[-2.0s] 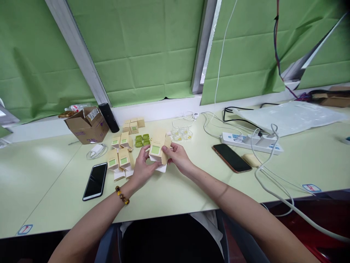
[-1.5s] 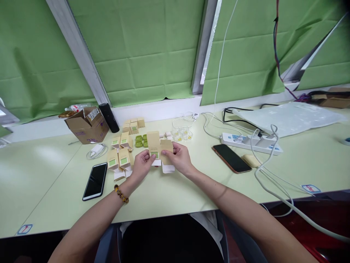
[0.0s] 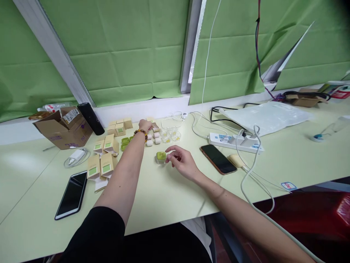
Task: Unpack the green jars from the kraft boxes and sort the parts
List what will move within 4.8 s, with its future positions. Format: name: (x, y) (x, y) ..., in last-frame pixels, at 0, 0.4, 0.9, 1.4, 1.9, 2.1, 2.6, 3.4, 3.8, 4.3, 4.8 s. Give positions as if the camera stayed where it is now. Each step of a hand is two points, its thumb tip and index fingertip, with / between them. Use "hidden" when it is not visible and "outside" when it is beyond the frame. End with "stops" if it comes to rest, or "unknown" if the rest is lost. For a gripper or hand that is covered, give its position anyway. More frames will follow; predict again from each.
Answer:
green jar lid: (161, 156) (161, 156) (161, 156) (157, 156) (146, 164) (145, 163) (132, 160) (135, 162) (135, 162) (135, 161) (132, 165)
clear jar shell: (161, 161) (161, 161) (161, 161) (156, 161) (147, 170) (146, 170) (148, 163) (158, 155) (169, 146) (167, 150) (167, 149)
left hand: (153, 123)/(149, 123) (154, 126)/(152, 121) (149, 123)/(149, 117) (144, 166)/(148, 156) (145, 161)/(146, 162) (142, 160)/(144, 162) (131, 152)/(130, 156) (134, 155)/(133, 158) (134, 155)/(133, 159) (136, 159)/(134, 161) (135, 163)/(135, 163)
right hand: (167, 155)/(166, 154) (167, 155)/(166, 154) (168, 157)/(167, 152) (158, 164)/(156, 153) (145, 174)/(144, 160) (144, 174)/(145, 159) (150, 169)/(149, 157) (168, 155)/(163, 155) (176, 146)/(172, 148) (170, 145)/(167, 141) (143, 168)/(135, 169)

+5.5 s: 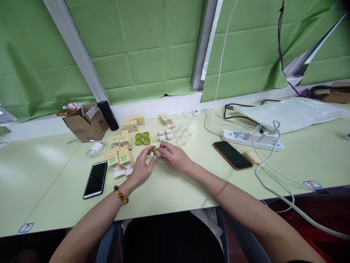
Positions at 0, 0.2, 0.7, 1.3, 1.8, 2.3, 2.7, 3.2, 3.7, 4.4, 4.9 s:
white inner jar pot: (159, 153) (158, 155) (158, 154) (156, 154) (157, 153) (163, 141) (170, 140) (171, 141) hidden hidden hidden
right hand: (160, 155)/(156, 152) (158, 157)/(155, 153) (158, 158)/(154, 150) (156, 156)/(153, 151) (157, 154)/(154, 151) (163, 145)/(162, 139) (172, 142)/(170, 138) (173, 144)/(170, 137) (170, 147)/(169, 147) (158, 157)/(159, 146) (159, 156)/(158, 149)

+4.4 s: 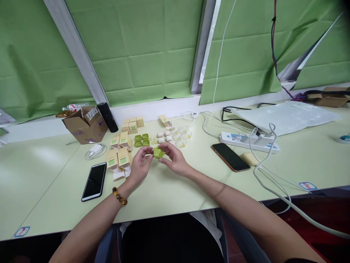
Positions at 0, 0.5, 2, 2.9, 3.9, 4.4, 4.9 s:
green jar lid: (158, 153) (157, 153) (156, 159) (150, 158) (148, 155) (148, 152) (147, 150)
left hand: (153, 155)/(152, 149) (152, 156)/(154, 155) (158, 165)/(158, 152) (149, 162)/(151, 158) (143, 157)/(147, 159) unknown
right hand: (158, 159)/(158, 148) (158, 157)/(157, 151) (161, 157)/(158, 161) (157, 145)/(156, 146) (162, 147)/(161, 149) (165, 167)/(164, 170) (166, 168)/(164, 169)

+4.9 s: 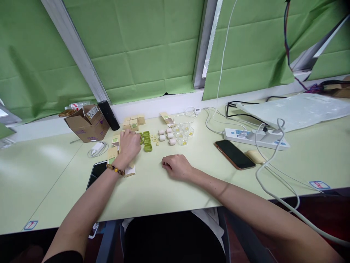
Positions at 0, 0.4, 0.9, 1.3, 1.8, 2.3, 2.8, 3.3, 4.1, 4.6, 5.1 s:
kraft box with green picture: (134, 125) (134, 125) (134, 125) (134, 125) (135, 126) (141, 120) (153, 132) (155, 150) (159, 158) (161, 158) (161, 161)
right hand: (166, 166)/(165, 167) (165, 166)/(164, 167) (165, 166)/(163, 167) (165, 166)/(163, 167) (165, 166)/(162, 166) (165, 166)/(162, 166) (165, 161)/(162, 160) (178, 147)/(170, 138) (169, 156)/(165, 151) (166, 160)/(162, 147) (165, 162)/(161, 147)

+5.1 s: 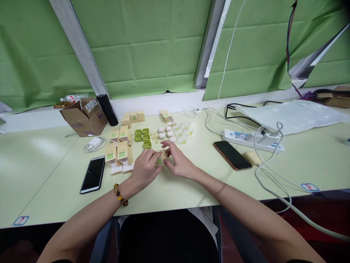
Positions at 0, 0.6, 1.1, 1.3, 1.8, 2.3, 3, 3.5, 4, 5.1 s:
kraft box with green picture: (161, 159) (163, 159) (161, 157) (161, 157) (158, 153) (159, 153) (156, 153) (148, 147) (156, 147) (164, 145)
green-lidded clear jar: hidden hidden hidden hidden hidden (163, 153) (165, 149) (170, 153) stops
left hand: (158, 162)/(163, 153) (160, 163)/(164, 154) (160, 159)/(158, 149) (160, 160)/(160, 151) (158, 159)/(159, 143) (157, 159)/(161, 144) (154, 158)/(156, 144) (148, 146)/(143, 137) (148, 144)/(151, 146) (159, 158)/(152, 146)
right hand: (165, 160)/(161, 145) (169, 160)/(165, 143) (174, 141)/(179, 131) (175, 144)/(172, 139) (169, 153)/(161, 147) (165, 152)/(165, 152) (166, 146)/(171, 149) (173, 149)/(175, 151) (165, 151)/(164, 145) (162, 153)/(165, 147)

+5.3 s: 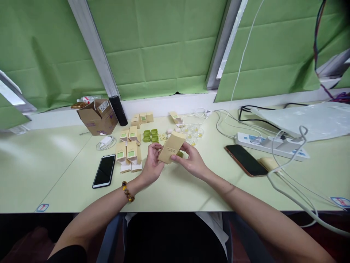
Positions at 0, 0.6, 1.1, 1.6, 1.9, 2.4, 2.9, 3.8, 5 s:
kraft box with green picture: (171, 148) (173, 143) (172, 144) (173, 148) (169, 151) (166, 160) (174, 147) (176, 161) (184, 144)
left hand: (168, 161)/(161, 148) (169, 158)/(163, 146) (166, 156)/(162, 146) (175, 165)/(165, 146) (164, 151)/(163, 145) (171, 158)/(178, 158) (168, 155)/(171, 152) (165, 150)/(169, 147) (170, 143)/(165, 138)
right hand: (170, 154)/(173, 147) (175, 149)/(176, 146) (172, 153)/(177, 145) (171, 151)/(178, 144) (183, 151)/(174, 151) (176, 159)/(175, 153) (180, 145)/(186, 144) (201, 133)/(187, 134) (184, 142)/(182, 137)

